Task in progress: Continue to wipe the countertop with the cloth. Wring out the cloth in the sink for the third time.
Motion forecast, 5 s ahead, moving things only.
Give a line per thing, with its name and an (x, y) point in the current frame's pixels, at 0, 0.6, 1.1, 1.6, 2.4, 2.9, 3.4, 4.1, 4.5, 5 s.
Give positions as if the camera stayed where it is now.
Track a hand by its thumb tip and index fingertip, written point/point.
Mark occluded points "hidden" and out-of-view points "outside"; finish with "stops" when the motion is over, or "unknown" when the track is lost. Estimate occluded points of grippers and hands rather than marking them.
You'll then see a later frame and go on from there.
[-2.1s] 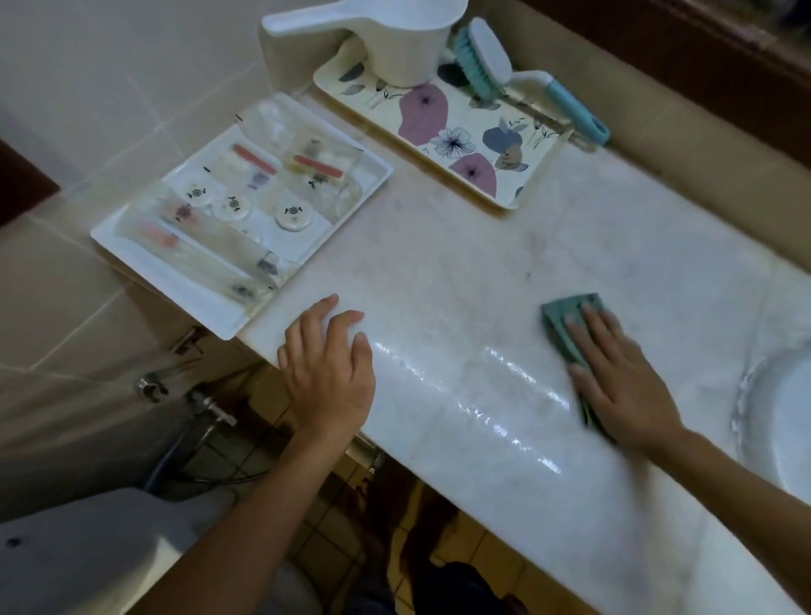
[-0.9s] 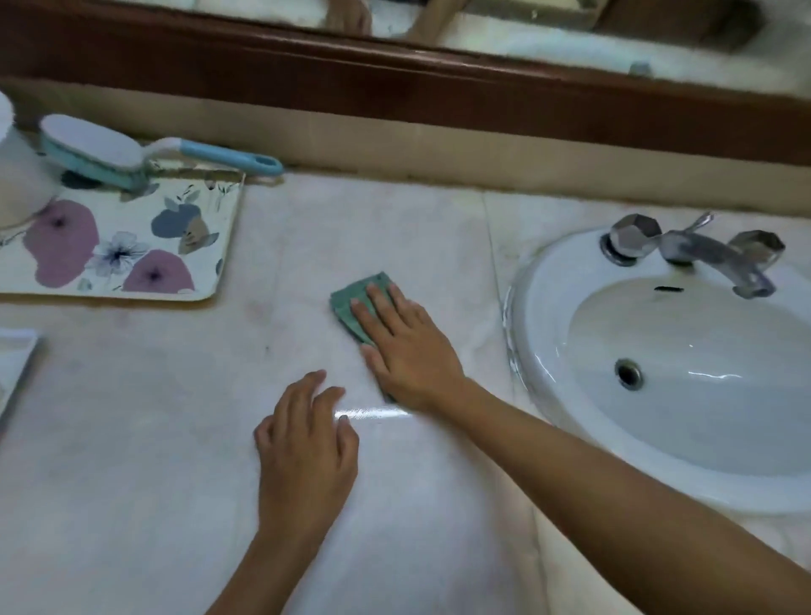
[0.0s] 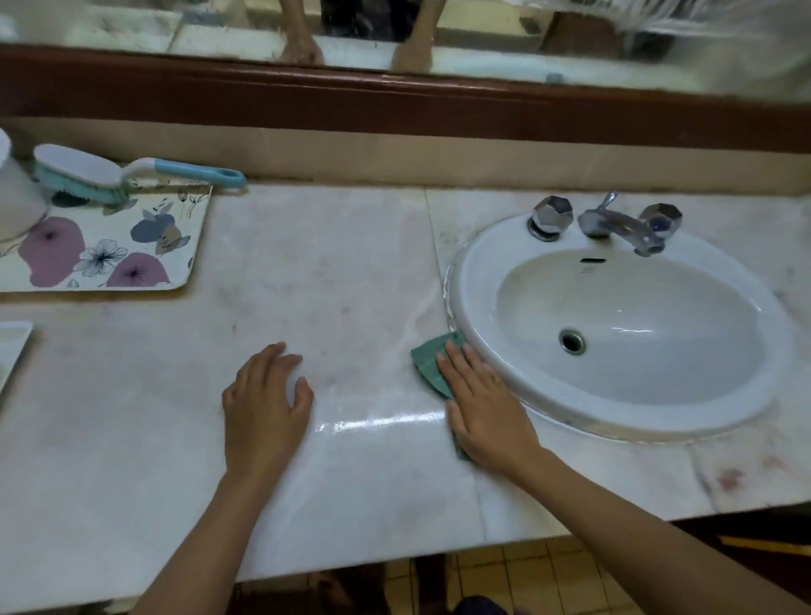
green cloth: (446, 378) (714, 493) outside outside outside outside outside outside outside outside
left hand: (298, 385)/(297, 363) (471, 434)/(475, 415) (720, 432)/(764, 362) (745, 269)/(743, 264) (767, 325)/(770, 306) (717, 284)/(694, 254) (725, 273)/(721, 257) (727, 299)/(733, 296) (722, 327)/(715, 306) (665, 357)/(704, 346)
right hand: (450, 400)/(444, 354) (662, 490)/(628, 455) outside/(758, 353) (791, 335)/(793, 316) (753, 305)/(765, 277) (737, 280)/(734, 265) (767, 303)/(777, 294) (728, 278)/(737, 224) (737, 335)/(732, 307) (781, 371)/(735, 401)

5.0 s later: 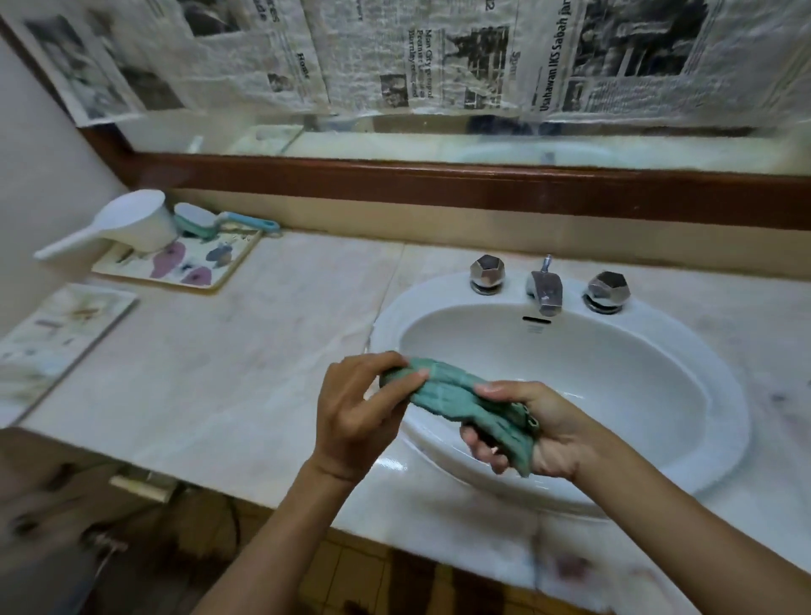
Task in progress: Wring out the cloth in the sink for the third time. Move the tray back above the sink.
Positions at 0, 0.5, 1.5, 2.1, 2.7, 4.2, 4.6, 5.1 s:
green cloth: (464, 406) (180, 463) (115, 322) (70, 321) (70, 321) hidden hidden hidden
white tray of toiletries: (53, 345) (53, 345) (53, 345) (41, 354) (52, 368) (681, 462) (790, 388) (795, 313)
left hand: (405, 372)/(417, 363) (247, 447)/(235, 425) (117, 412)/(119, 393) outside outside (578, 406)/(596, 392) (703, 355)/(692, 336) (737, 306)/(682, 272)
right hand: (467, 396)/(443, 420) (274, 458)/(266, 441) (158, 361)/(163, 339) (97, 305)/(107, 295) (90, 300)/(112, 292) outside outside outside

